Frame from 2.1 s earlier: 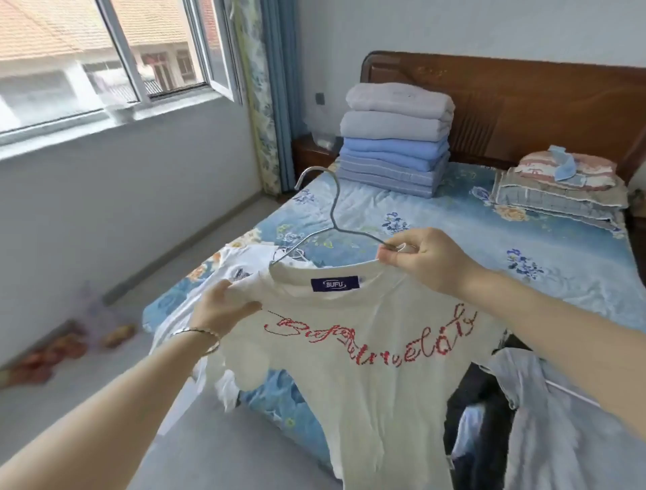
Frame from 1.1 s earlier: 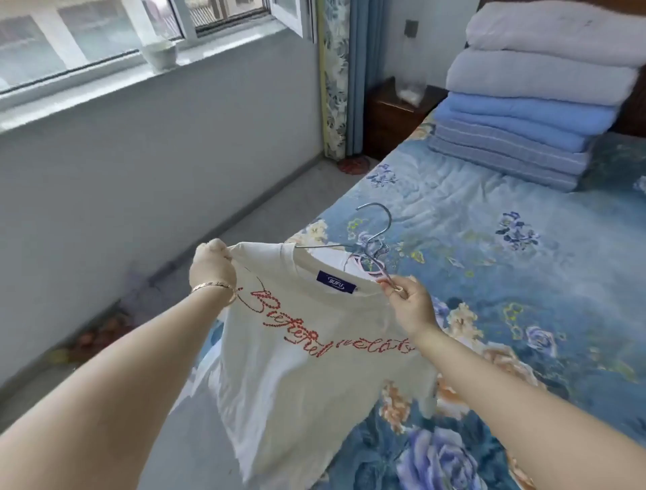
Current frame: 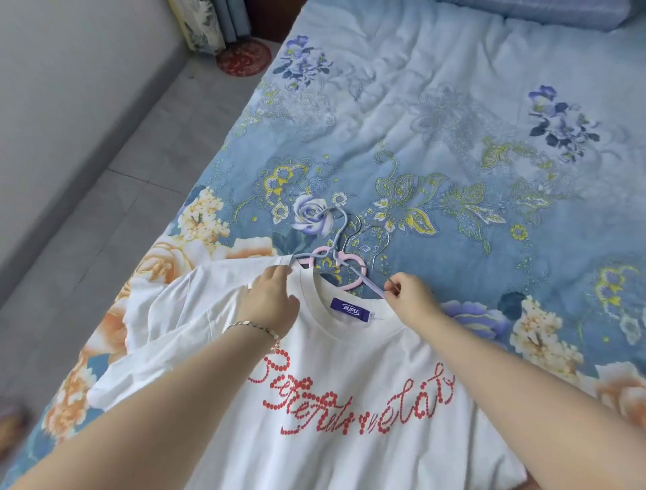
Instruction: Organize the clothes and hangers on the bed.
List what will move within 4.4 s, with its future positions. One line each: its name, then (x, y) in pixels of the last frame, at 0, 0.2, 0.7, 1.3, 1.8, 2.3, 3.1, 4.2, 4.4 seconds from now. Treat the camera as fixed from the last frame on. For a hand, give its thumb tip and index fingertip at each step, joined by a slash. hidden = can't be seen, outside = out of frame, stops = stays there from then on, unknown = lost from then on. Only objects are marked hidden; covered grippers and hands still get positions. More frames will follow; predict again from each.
white T-shirt with red lettering on wire hanger: (338, 424) (336, 416) (329, 409) outside hidden hidden hidden (272, 430) (276, 428)
plain white shirt on blue-gray hanger: (177, 303) (177, 303) (178, 296) (71, 406) hidden hidden hidden (415, 411) (408, 398)
dark gray top on pink heart hanger: (328, 258) (328, 258) (337, 261) (159, 344) hidden hidden hidden (536, 483) (534, 480)
left hand: (288, 290)/(287, 262) (303, 272)/(294, 251) (287, 261)/(290, 256) (243, 388)/(249, 383) unknown
right hand: (388, 293)/(385, 295) (374, 272)/(371, 271) (359, 250)/(365, 265) (345, 363)/(391, 420) unknown

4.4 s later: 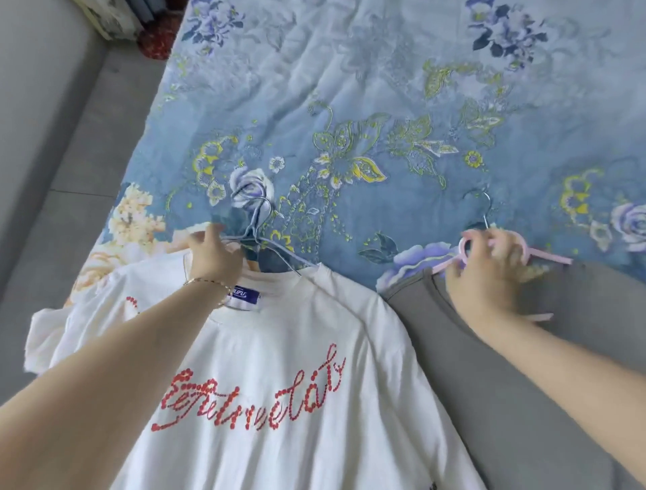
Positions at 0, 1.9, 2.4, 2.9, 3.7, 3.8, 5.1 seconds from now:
white T-shirt with red lettering on wire hanger: (252, 414) (183, 424) stops
dark gray top on pink heart hanger: (525, 404) (394, 335) stops
light gray T-shirt on pink bow hanger: hidden outside outside outside hidden hidden (483, 422)

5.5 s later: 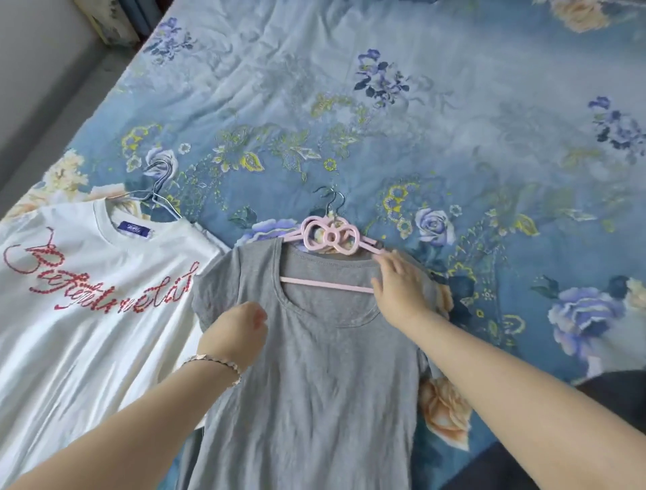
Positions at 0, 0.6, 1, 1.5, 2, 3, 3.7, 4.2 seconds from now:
light gray T-shirt on pink bow hanger: (318, 384) (266, 336) stops
black zip jacket on white hanger: (575, 445) (575, 445) (575, 445) (619, 450) (640, 456) hidden hidden hidden
left hand: (256, 315)/(263, 315) (611, 428)/(573, 410) outside outside outside unknown
right hand: (375, 276)/(373, 254) outside outside outside outside unknown

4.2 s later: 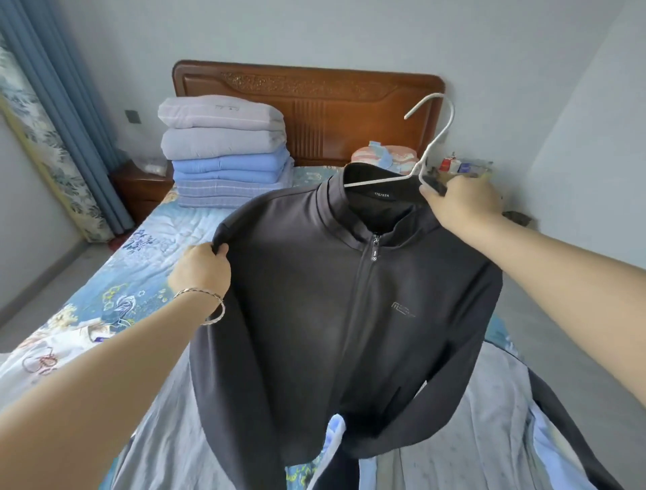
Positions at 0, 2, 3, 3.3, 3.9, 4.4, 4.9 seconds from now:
black zip jacket on white hanger: (348, 333) (315, 305) stops
gray patterned knit top on metal hanger: (479, 434) (479, 434) (460, 420) (464, 392) (464, 356) (260, 486) (200, 485)
left hand: (217, 239)/(208, 251) (343, 343)/(349, 348) (390, 351)/(399, 351) (389, 348)/(399, 347) (376, 360)/(351, 318) (132, 433)/(113, 480) (91, 392)/(95, 396)
right hand: (426, 179)/(451, 195) (424, 369)/(419, 371) (467, 350)/(471, 346) (492, 330)/(487, 327) (498, 300)/(489, 296) (266, 394)/(269, 396) (191, 358)/(190, 370)

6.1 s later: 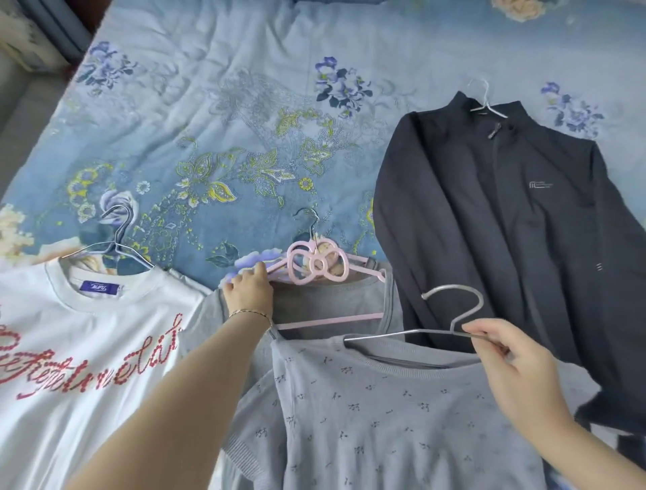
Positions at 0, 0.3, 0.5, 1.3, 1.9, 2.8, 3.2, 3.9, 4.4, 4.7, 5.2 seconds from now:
light gray T-shirt on pink bow hanger: (313, 313) (281, 333) (251, 363) outside hidden outside outside (328, 404) (270, 367) stops
gray patterned knit top on metal hanger: (394, 434) outside outside hidden hidden hidden outside (564, 459) (483, 359) hidden hidden
left hand: (257, 279)/(255, 268) (187, 287)/(181, 287) outside unknown
right hand: (473, 338)/(459, 337) (567, 397)/(568, 402) outside unknown

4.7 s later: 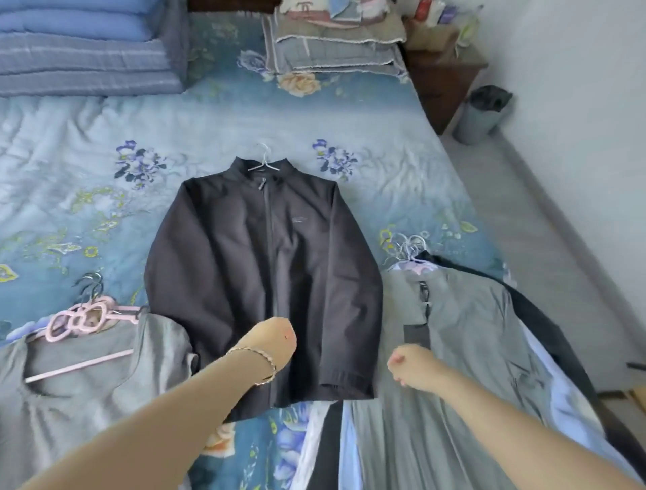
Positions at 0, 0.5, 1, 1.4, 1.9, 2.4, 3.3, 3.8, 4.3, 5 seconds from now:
light gray T-shirt on pink bow hanger: (86, 424) (86, 424) (86, 424) (86, 424) (86, 424) (86, 424) (70, 443) (77, 444) (74, 446) outside
gray-green tagged T-shirt on blue hanger: (444, 384) (444, 384) (449, 353) (488, 350) outside hidden (112, 414) (126, 407) (115, 408) outside
left hand: (286, 330)/(289, 338) (383, 290)/(381, 292) (354, 305)/(366, 307) (362, 316)/(384, 317) (245, 398)/(266, 375) outside (46, 332)/(40, 322) (37, 343)/(44, 335) (62, 321)/(55, 330) outside
right hand: (393, 365)/(395, 378) (470, 299)/(464, 292) (440, 285)/(451, 281) (505, 276)/(534, 292) outside (91, 428)/outside (163, 305)/(183, 325) (176, 308)/(182, 326) (171, 311)/(185, 329) (292, 342)/(314, 353)

